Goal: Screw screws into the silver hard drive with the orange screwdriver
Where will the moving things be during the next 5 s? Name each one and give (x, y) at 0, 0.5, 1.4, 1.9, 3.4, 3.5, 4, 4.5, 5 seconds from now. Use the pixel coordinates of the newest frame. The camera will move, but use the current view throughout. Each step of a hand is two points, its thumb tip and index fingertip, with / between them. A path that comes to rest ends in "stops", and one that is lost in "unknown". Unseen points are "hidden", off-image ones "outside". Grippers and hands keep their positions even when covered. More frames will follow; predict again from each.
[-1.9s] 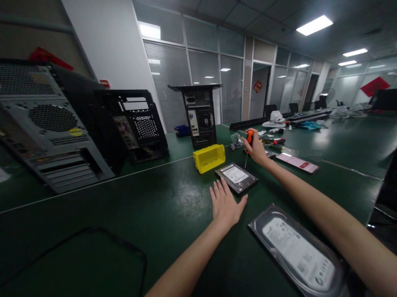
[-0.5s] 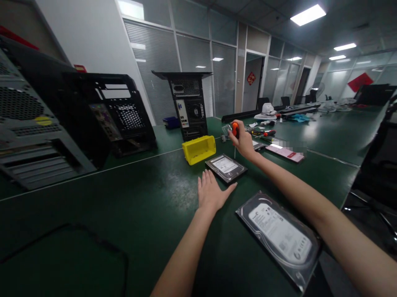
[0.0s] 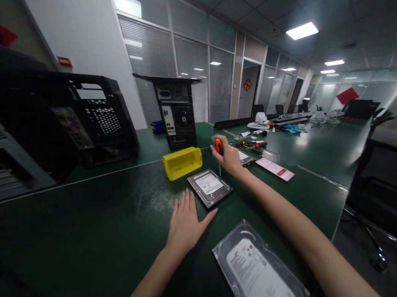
orange screwdriver: (219, 153) (220, 154) (225, 156) (225, 156) (224, 155) (225, 155) (219, 158) (215, 160) (219, 159)
silver hard drive: (210, 187) (210, 187) (210, 187) (210, 187) (211, 190) (209, 190) (204, 193) (206, 195) (207, 197)
left hand: (215, 210)/(193, 193) (217, 210)/(195, 194) (218, 208)/(197, 193) (215, 207)/(200, 193) (212, 210)/(203, 200) (212, 209)/(199, 197) (208, 212)/(193, 194) (215, 219)/(193, 196) (215, 217)/(194, 198)
right hand: (214, 149)/(217, 140) (213, 151)/(212, 143) (219, 145)/(218, 145) (219, 145)/(219, 144) (220, 156)/(223, 163) (219, 155)/(222, 163) (213, 159)/(216, 166) (209, 170)/(206, 165) (216, 173)/(213, 146)

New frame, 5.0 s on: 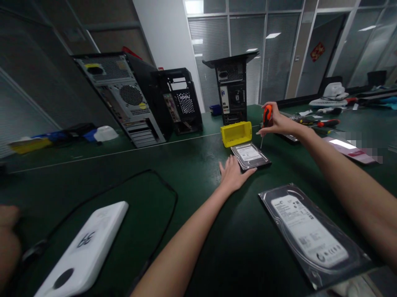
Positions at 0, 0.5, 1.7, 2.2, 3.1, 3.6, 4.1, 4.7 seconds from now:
right hand: (260, 134)/(261, 110) (264, 114)/(262, 114) (257, 115)/(261, 113) (257, 113)/(260, 111) (260, 110)/(263, 115) (257, 113)/(257, 112) (265, 104)/(260, 113) (255, 110)/(255, 113)

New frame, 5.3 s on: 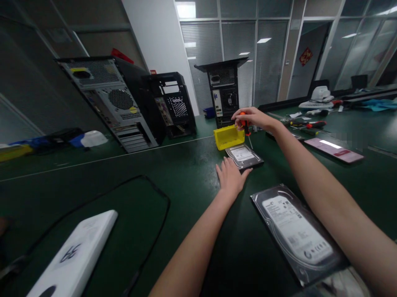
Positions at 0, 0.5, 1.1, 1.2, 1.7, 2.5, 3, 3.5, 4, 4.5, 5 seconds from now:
orange screwdriver: (247, 130) (255, 126) (255, 127) (254, 127) (254, 127) (255, 127) (254, 127) (253, 126) (251, 126) (255, 125) (254, 125)
right hand: (235, 119)/(234, 120) (249, 112)/(249, 117) (250, 114)/(250, 117) (249, 114)/(251, 117) (248, 116)/(253, 116) (251, 113)/(252, 114) (247, 114)/(252, 115) (244, 115)/(249, 116) (241, 115)/(246, 116) (247, 113)/(252, 113) (246, 113)/(251, 113)

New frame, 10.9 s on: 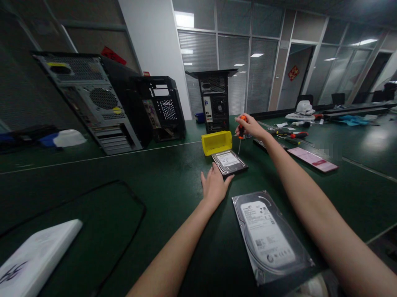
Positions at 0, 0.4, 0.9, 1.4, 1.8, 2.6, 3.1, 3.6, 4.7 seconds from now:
orange screwdriver: (241, 133) (241, 133) (239, 135) (239, 134) (247, 129) (250, 150) (252, 150) (251, 151) (249, 152)
right hand: (235, 119)/(238, 121) (234, 119)/(238, 121) (231, 124)/(236, 124) (232, 121)/(236, 123) (244, 132)/(242, 131) (247, 158)/(245, 158) (249, 157)/(247, 157) (246, 159)/(246, 159) (244, 158)/(244, 158)

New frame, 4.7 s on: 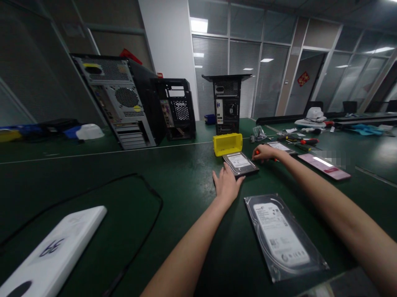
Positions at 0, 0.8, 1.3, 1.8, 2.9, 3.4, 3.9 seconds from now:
orange screwdriver: (259, 153) (259, 154) (261, 153) (262, 158) (270, 167) stops

